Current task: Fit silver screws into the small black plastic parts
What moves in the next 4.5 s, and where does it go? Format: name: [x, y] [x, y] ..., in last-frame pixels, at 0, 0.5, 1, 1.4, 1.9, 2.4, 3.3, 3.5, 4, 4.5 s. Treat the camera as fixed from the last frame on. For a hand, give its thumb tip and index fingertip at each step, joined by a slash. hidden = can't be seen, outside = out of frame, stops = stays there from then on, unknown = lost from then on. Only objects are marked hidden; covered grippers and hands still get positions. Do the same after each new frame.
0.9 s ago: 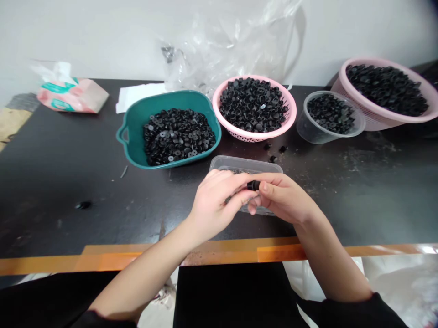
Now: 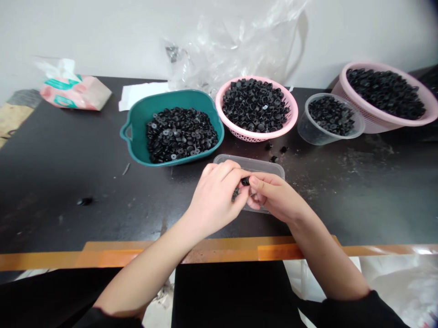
small black plastic wheel assembly: [246, 181] [248, 179] [248, 177] [252, 173] [286, 156] hidden hidden hidden hidden hidden
left hand: [246, 185]/[251, 177] [248, 184]/[251, 173] [246, 181]/[252, 172] [250, 184]/[256, 164] [219, 158]/[226, 151] [181, 145]/[189, 143] [184, 142]/[191, 145] [184, 139]/[188, 147] [186, 141]/[186, 146] [185, 144]/[189, 149]
right hand: [249, 179]/[245, 191] [250, 179]/[244, 192] [254, 175]/[244, 185] [254, 176]/[245, 170] [288, 148]/[288, 150] [283, 145]/[281, 142] [246, 181]/[242, 179] stops

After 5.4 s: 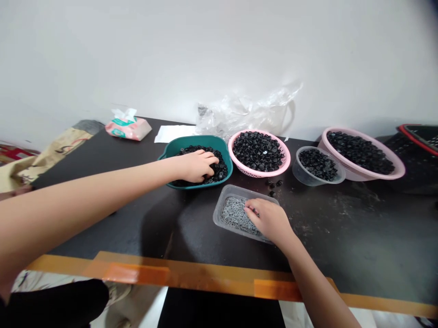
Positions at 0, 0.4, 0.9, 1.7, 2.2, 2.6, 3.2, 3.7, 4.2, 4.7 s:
small black plastic disc: hidden hidden hidden [202, 171] [192, 167] [196, 167] [203, 166] [246, 190] [247, 201] [248, 203]
silver screw: hidden hidden hidden hidden hidden hidden hidden [252, 193] [251, 201] [253, 204]
left hand: [203, 177]/[207, 180] [208, 178]/[208, 180] [205, 176]/[204, 182] [207, 178]/[205, 178] [198, 170]/[197, 172] [190, 180]/[189, 176] [205, 168]/[205, 166] [248, 202]/[246, 197] [249, 205]/[248, 200] [251, 209]/[249, 202]
right hand: [248, 209]/[246, 208] [248, 208]/[247, 209] [249, 209]/[246, 209] [248, 212]/[246, 210] [249, 211]/[248, 215] [249, 211]/[248, 214] [251, 206]/[249, 208] [253, 201]/[252, 201] [253, 200]/[251, 197] [255, 205]/[257, 202]

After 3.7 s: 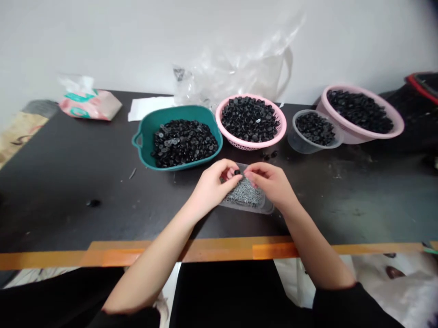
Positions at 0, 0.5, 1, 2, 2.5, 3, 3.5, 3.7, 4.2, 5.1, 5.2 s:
small black plastic disc: [237, 172] [239, 184] [240, 186] [239, 186] [244, 187] [238, 179] [235, 177] [235, 176] [238, 183] stops
silver screw: [244, 175] [243, 183] [246, 186] [244, 186] [247, 188] [241, 180] [237, 177] [237, 175] [241, 183] hidden hidden
small black plastic housing: hidden hidden hidden hidden hidden hidden [252, 141] [257, 141] [248, 180] stops
left hand: [241, 185]/[238, 180] [241, 188]/[240, 182] [243, 191]/[241, 184] [243, 190]/[242, 187] [247, 194]/[244, 186] [242, 184]/[239, 179] [240, 182]/[237, 177] [239, 182]/[235, 177] [245, 189]/[240, 183] [241, 188]/[240, 182] [240, 188]/[240, 183]
right hand: [245, 183]/[245, 183] [246, 182]/[244, 178] [247, 187]/[250, 183] [244, 188]/[244, 187] [246, 193]/[249, 191] [263, 163]/[259, 167] [250, 142]/[247, 142] [257, 142]/[256, 142] [252, 182]/[250, 173] [247, 187]/[248, 177] [247, 187]/[248, 177]

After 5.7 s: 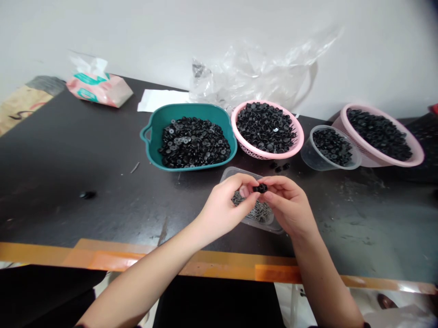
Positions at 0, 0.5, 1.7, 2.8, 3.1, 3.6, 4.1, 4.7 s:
small black plastic disc: [256, 189] [256, 188] [260, 188] [260, 194] [259, 193] [263, 193] [263, 196] [261, 197]
small black plastic housing: [262, 188] [262, 188] [262, 187] [265, 195] [264, 194] [268, 196] stops
left hand: [258, 194]/[257, 188] [258, 193]/[258, 187] [256, 194]/[259, 187] [260, 200]/[265, 191] [260, 200]/[262, 189] [266, 203]/[268, 189] [267, 206]/[271, 191] [261, 206]/[266, 191]
right hand: [262, 195]/[265, 182] [262, 196]/[265, 183] [265, 194]/[262, 184] [270, 198]/[268, 192] [270, 198]/[270, 192] [271, 201]/[272, 194] [271, 203]/[273, 196] [275, 186]/[278, 183]

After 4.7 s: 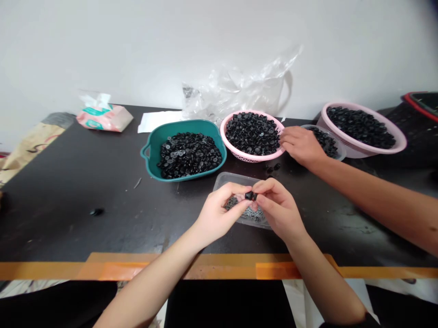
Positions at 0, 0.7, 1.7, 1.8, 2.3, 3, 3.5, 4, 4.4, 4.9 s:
left hand: [249, 204]/[251, 189] [253, 204]/[253, 193] [253, 205]/[256, 192] [252, 204]/[257, 191] [246, 198]/[256, 183] [245, 194]/[252, 182] [251, 196]/[255, 192] [251, 201]/[251, 199] [249, 194]/[257, 193] [247, 196]/[255, 191]
right hand: [258, 184]/[262, 181] [266, 145]/[269, 150] [258, 203]/[260, 196] [258, 204]/[259, 197] [252, 199]/[253, 191] [250, 196]/[250, 194] [253, 198]/[254, 193] [254, 201]/[254, 196] [249, 197]/[249, 185] [248, 199]/[239, 182]

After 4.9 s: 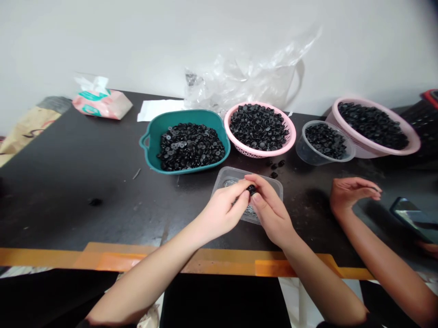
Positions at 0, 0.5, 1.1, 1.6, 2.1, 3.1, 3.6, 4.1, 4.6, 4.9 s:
small black plastic disc: [251, 190] [251, 190] [253, 193] [253, 194] [253, 185] [280, 164] hidden hidden hidden hidden
small black plastic housing: [253, 190] [253, 191] [254, 194] [254, 194] [254, 186] [281, 164] hidden hidden hidden hidden
small black plastic disc: hidden hidden hidden hidden hidden hidden hidden hidden [194, 147] [232, 172]
left hand: [250, 193]/[259, 187] [251, 192]/[259, 190] [259, 199]/[262, 188] [256, 198]/[263, 188] [250, 193]/[253, 181] [219, 163]/[223, 155] [176, 152]/[182, 151] [196, 153]/[200, 147] [195, 150]/[196, 146] [233, 176]/[234, 173]
right hand: [251, 196]/[243, 178] [369, 184]/[367, 168] [356, 175]/[346, 160] [362, 175]/[335, 159] [257, 189]/[251, 180] [281, 167]/[282, 169] [285, 167]/[281, 164] [289, 164]/[283, 160] [252, 192]/[242, 190] [244, 195]/[240, 198]

